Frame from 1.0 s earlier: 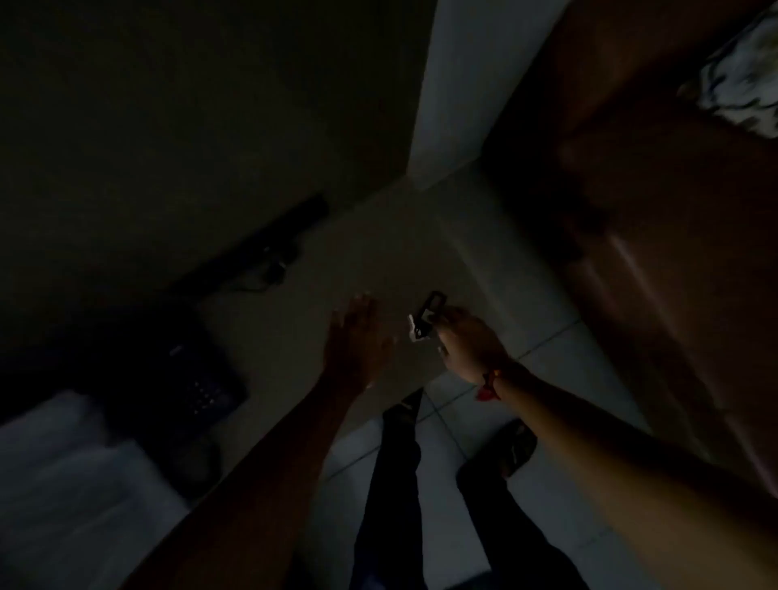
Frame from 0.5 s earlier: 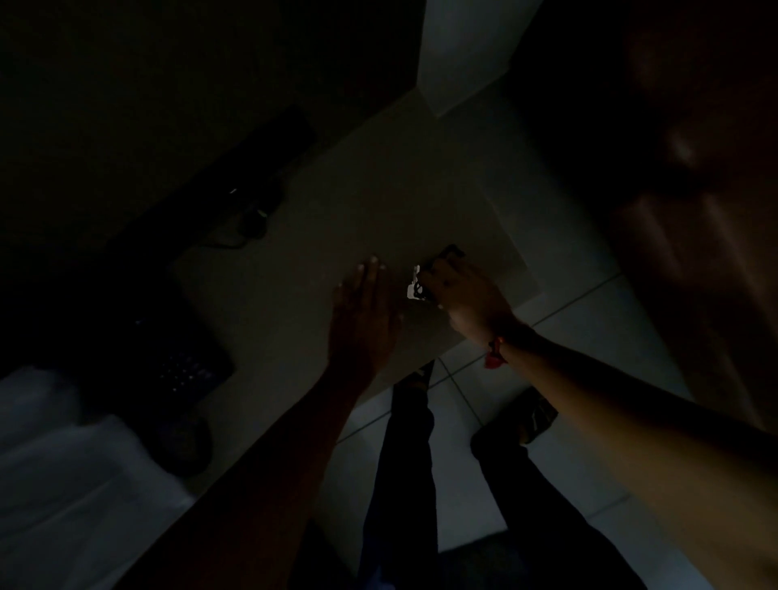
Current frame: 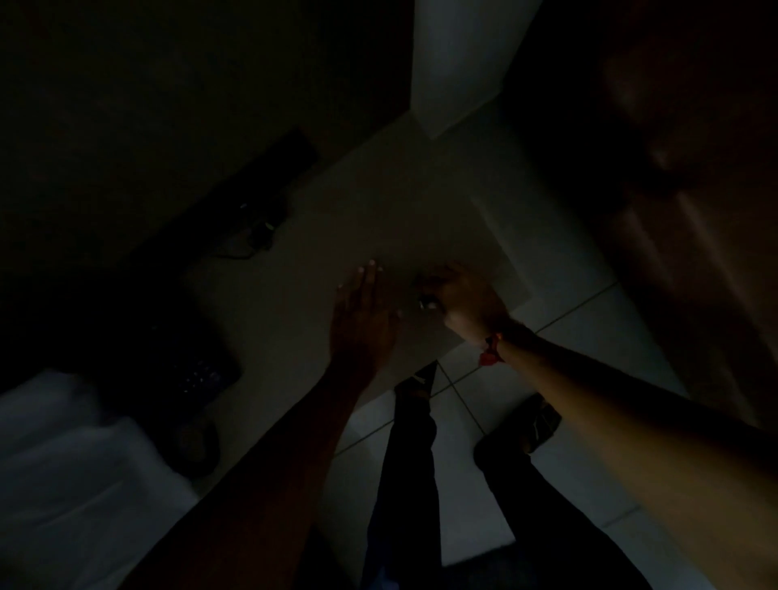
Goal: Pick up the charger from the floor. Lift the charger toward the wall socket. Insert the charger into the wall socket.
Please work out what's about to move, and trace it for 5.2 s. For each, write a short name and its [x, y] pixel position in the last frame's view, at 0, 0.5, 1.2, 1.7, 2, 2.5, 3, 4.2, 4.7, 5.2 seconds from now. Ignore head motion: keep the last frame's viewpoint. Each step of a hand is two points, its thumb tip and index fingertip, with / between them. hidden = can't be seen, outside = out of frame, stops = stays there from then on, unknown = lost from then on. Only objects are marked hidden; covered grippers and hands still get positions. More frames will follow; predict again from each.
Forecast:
key with black key tag: [429, 299] [660, 60] hidden hidden hidden hidden hidden hidden hidden hidden
left hand: [394, 311]/[378, 268] [523, 67]/outside unknown
right hand: [438, 305]/[419, 293] [690, 47]/[685, 43] unknown

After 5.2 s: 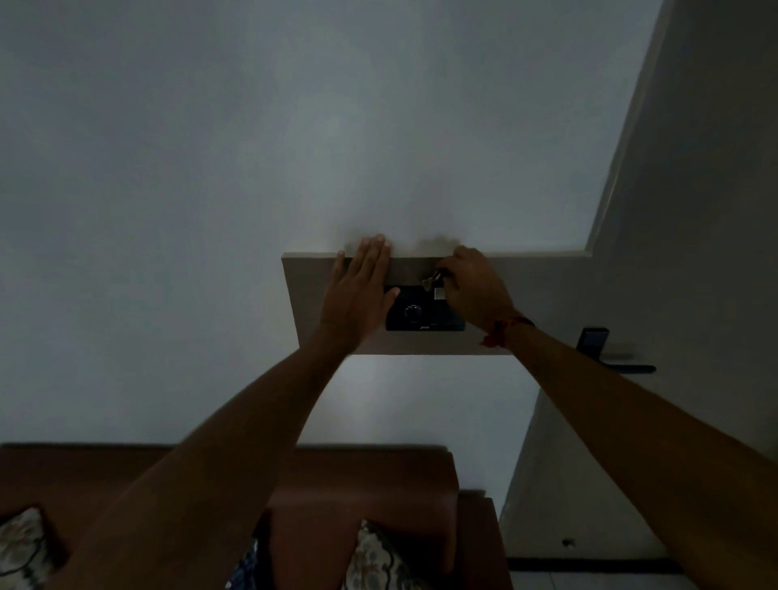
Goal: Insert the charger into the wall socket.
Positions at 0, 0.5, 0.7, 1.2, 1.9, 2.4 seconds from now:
right hand: [450, 280]/[443, 267] [431, 283]/[433, 279] [424, 270]/[428, 270] [450, 262]/[448, 260] [442, 271]/[452, 280] [447, 273]/[446, 272]

